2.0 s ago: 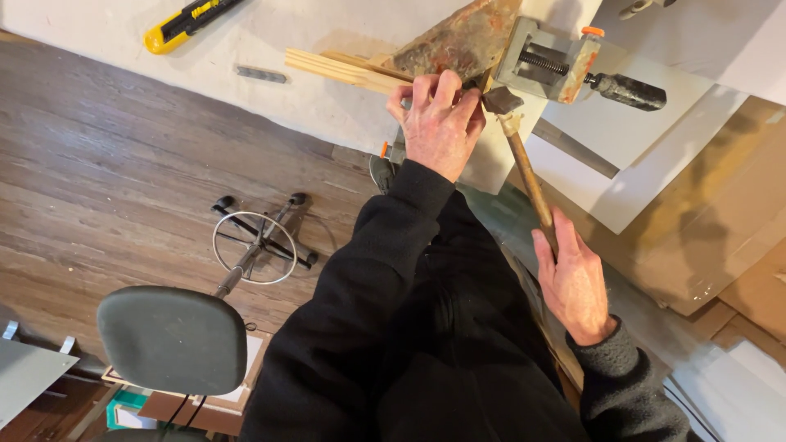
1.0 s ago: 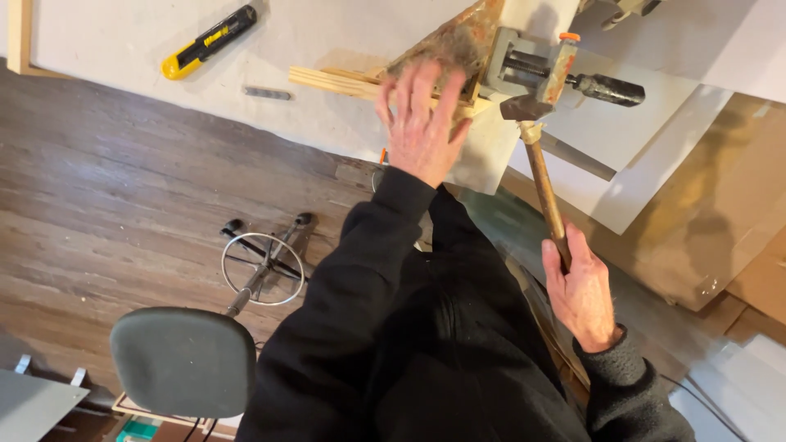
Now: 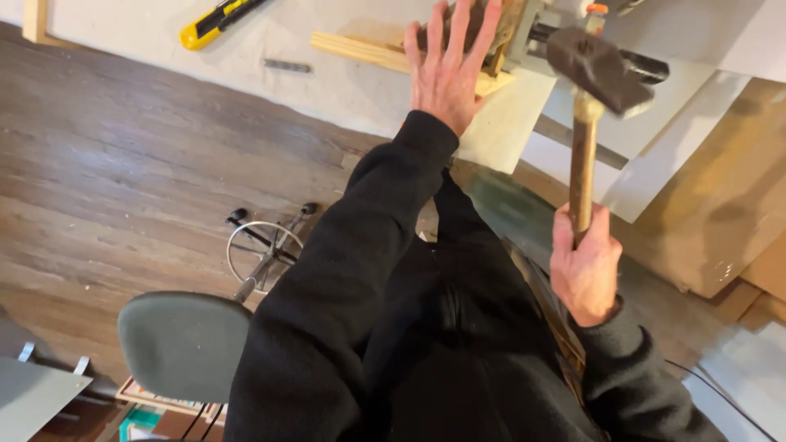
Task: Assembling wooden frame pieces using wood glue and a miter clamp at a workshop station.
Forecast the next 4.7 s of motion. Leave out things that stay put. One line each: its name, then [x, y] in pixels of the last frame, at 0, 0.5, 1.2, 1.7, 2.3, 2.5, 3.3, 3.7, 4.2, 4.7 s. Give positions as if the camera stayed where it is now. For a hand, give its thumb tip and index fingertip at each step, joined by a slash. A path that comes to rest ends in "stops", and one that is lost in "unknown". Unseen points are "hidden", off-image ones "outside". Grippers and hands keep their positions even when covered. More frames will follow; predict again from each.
wooden-handled hammer: [586, 135] [529, 144] [537, 130] outside hidden hidden hidden hidden hidden hidden
black clamp screw handle: [648, 69] [648, 69] [648, 69] [648, 69] [648, 69] [646, 67] [645, 82] [654, 64] [643, 71] [636, 41]
black clamp screw handle: hidden hidden hidden hidden [428, 186] [429, 174] [416, 196] [415, 207] [420, 188] [411, 189]
left hand: [491, 90]/[494, 6] [480, 95]/[495, 6] [475, 92]/[493, 4] [496, 119]/[497, 24] [446, 178]/[426, 183] [444, 169]/[422, 191] [432, 201]/[412, 191] [396, 197]/[423, 209] [426, 204]/[408, 195] [408, 167]/[396, 156]
right hand: [557, 219]/[567, 214] [546, 213]/[561, 215] [548, 202]/[561, 203] [736, 65]/[732, 68] outside [626, 74]/[634, 92] [644, 67]/[645, 117] [641, 87]/[645, 76] [653, 69]/[638, 94] [632, 83]/[687, 26]

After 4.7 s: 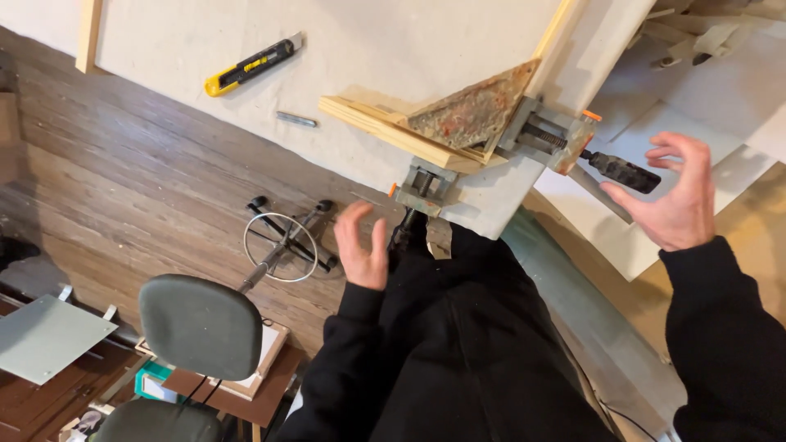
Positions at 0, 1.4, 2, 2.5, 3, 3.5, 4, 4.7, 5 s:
yellow and black utility knife: [253, 66] [253, 66] [253, 66] [253, 66] [253, 66] [253, 66] [253, 66] [253, 66] [172, 37]
L-shaped wooden frame half: [549, 43] [508, 80] [5, 194] outside [58, 72] outside outside outside outside
L-shaped wooden frame half: [88, 34] [88, 34] [88, 34] [88, 34] [88, 34] [88, 34] outside outside outside
left hand: [390, 223]/[381, 210] [434, 163]/[438, 97] outside outside [30, 192]/outside [78, 77]/[45, 41] [140, 53]/[128, 9] [124, 53]/[118, 21] [126, 118]/[121, 102]
right hand: [610, 183]/[665, 146] [536, 22]/outside [29, 248]/[17, 182] outside [57, 131]/[60, 113] [114, 47]/[129, 41] [149, 45]/[164, 31] [207, 94]/[197, 63] [195, 52]/[192, 38]

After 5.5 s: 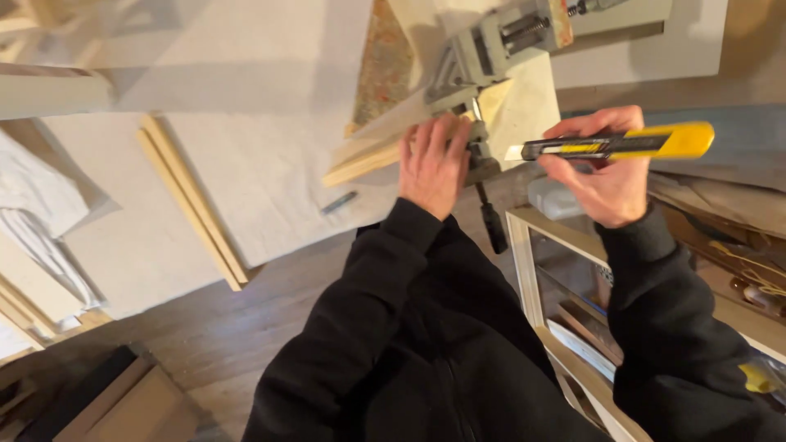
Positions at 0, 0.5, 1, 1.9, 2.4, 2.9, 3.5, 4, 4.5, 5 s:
yellow and black utility knife: [614, 144] [548, 142] [537, 150] [528, 152] [545, 144] [585, 131] [445, 226] [175, 230] [162, 211] [123, 221]
long pine strip: [14, 302] [14, 302] [14, 302] [14, 302] [14, 302] [14, 302] [14, 302] [14, 302] [14, 302] [19, 268]
short pine strip: outside outside outside outside outside outside outside outside outside [8, 270]
long pine strip: outside outside outside outside outside outside outside outside outside [16, 259]
left hand: [463, 157]/[465, 119] [454, 149]/[468, 111] [453, 145]/[467, 113] [453, 143]/[466, 114] [452, 142]/[465, 111] [455, 144]/[464, 111] [369, 252]/[375, 251] [187, 370]/[214, 374] [81, 295]/[9, 321] [81, 279]/[41, 279]
right hand: [543, 156]/[588, 135] [520, 129]/[525, 109] [525, 132]/[513, 121] [516, 132]/[505, 117] [526, 128]/[512, 116] [527, 145]/[529, 128] [437, 222]/[434, 214] [220, 229]/[189, 211] [204, 208]/[192, 215] [187, 236]/[168, 234]

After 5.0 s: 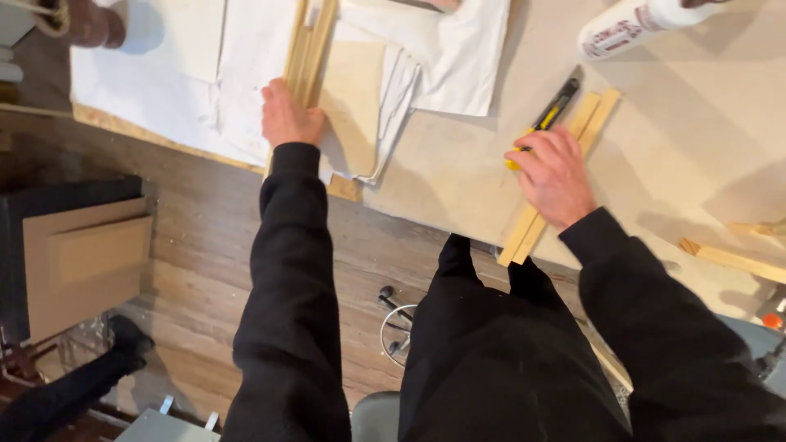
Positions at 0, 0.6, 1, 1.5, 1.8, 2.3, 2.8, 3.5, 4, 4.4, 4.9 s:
yellow and black utility knife: [544, 123] [639, 153] [722, 60] [744, 93] stops
long pine strip: [292, 61] [445, 130] [531, 123] [531, 119] [520, 134] [508, 173] stops
short pine strip: [303, 59] [458, 133] [549, 127] [549, 173] stops
long pine strip: [319, 55] [446, 137] [520, 125] [514, 146] [513, 163] [520, 164] [536, 159] [585, 230] [602, 281] [627, 296] [662, 304]
short pine strip: hidden hidden hidden [494, 137] [496, 144] [485, 136] [570, 179] [678, 261] [702, 275] [732, 294] [761, 304]
left hand: [313, 112]/[285, 84] [419, 194]/[401, 175] [482, 181]/[473, 146] [461, 159]/[459, 147] [456, 159]/[455, 146] [477, 172]/[469, 152] [531, 184]/[524, 170] [579, 239]/[611, 194] [626, 302]/[685, 271] [635, 307]/[720, 296] [684, 322]/[752, 303]
right hand: [523, 166]/[513, 152] [585, 173]/[604, 159] [662, 99]/[676, 88] [509, 171]/[518, 175] [506, 171]/[507, 181] [511, 177]/[516, 185] [557, 231]/[561, 216] [716, 248]/[721, 238] [678, 275]/[703, 244] [748, 301]/[777, 261] [773, 311]/outside

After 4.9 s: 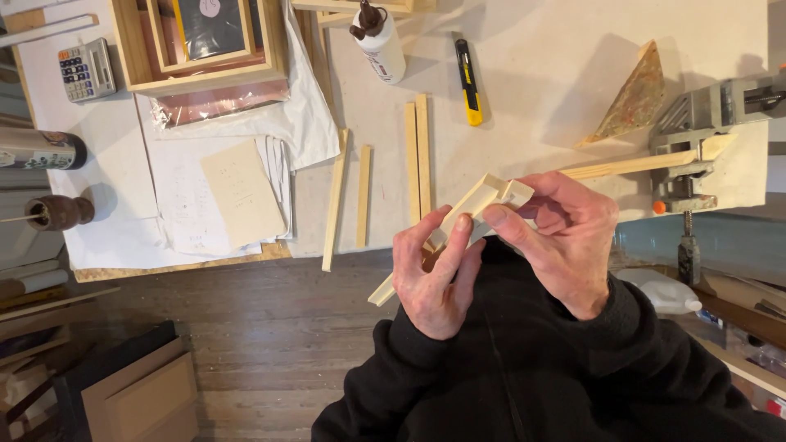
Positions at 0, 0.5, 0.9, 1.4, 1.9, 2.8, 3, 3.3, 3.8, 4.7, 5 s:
white glue bottle with brown nozzle: [378, 43] [378, 43] [378, 43] [378, 43] [378, 43] [378, 43] [378, 43] [352, 51] [549, 40] [546, 117] [556, 111]
long pine strip: [437, 238] [441, 235] [440, 235] [441, 246] [426, 267] [366, 337] [354, 376] [336, 374] [333, 301] [375, 262] [376, 260]
short pine strip: [491, 211] [492, 210] [488, 211] [492, 235] [483, 272] [410, 316] [395, 347] [375, 338] [373, 266] [432, 243] [435, 241]
left hand: [478, 245]/[467, 214] [475, 238]/[470, 215] [473, 239]/[469, 217] [470, 251]/[472, 224] [461, 290]/[474, 260] [407, 344]/[400, 309] [396, 369]/[382, 338] [381, 365]/[363, 333] [373, 291]/[360, 259] [417, 267]/[418, 228] [419, 266]/[421, 227]
right hand: [494, 212]/[499, 182] [494, 214]/[499, 181] [492, 219]/[498, 186] [526, 220]/[517, 171] [518, 212]/[503, 230] [399, 192]/[374, 192] [427, 78]/[368, 81] [413, 51]/[381, 46] [525, 68]/outside [632, 104]/[619, 47] [637, 101]/[637, 37]

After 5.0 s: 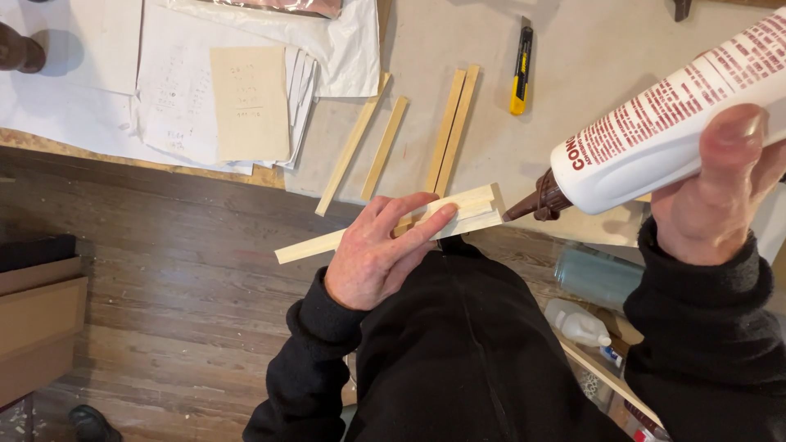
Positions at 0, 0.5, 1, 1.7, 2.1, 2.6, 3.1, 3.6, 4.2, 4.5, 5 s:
white glue bottle with brown nozzle: [669, 123] [668, 129] [665, 127] [650, 109] outside outside [446, 6] hidden hidden hidden hidden
long pine strip: [386, 226] [388, 227] [388, 225] [385, 226] [361, 244] [314, 260] [360, 237] [487, 269] [529, 300] stops
short pine strip: [456, 223] [457, 223] [458, 222] [457, 224] [431, 234] [376, 243] [423, 245] [555, 296] [597, 331] [604, 332] [602, 327]
left hand: [426, 245]/[451, 204] [431, 249]/[451, 205] [428, 246]/[452, 204] [428, 246]/[453, 207] [406, 256]/[424, 215] [358, 269]/[361, 226] [394, 263]/[412, 223] [509, 304]/[554, 274] [546, 333]/[596, 305] [553, 338]/[606, 310] [549, 332]/[602, 304]
right hand: [723, 143]/[727, 81] [708, 141]/[725, 70] [703, 138]/[727, 74] [702, 127]/[693, 84] [515, 67]/outside [473, 10]/[469, 0] [512, 183]/[482, 167] [631, 299]/[604, 278] [671, 332]/[656, 308] [676, 317]/[658, 299] [683, 371]/[661, 370]

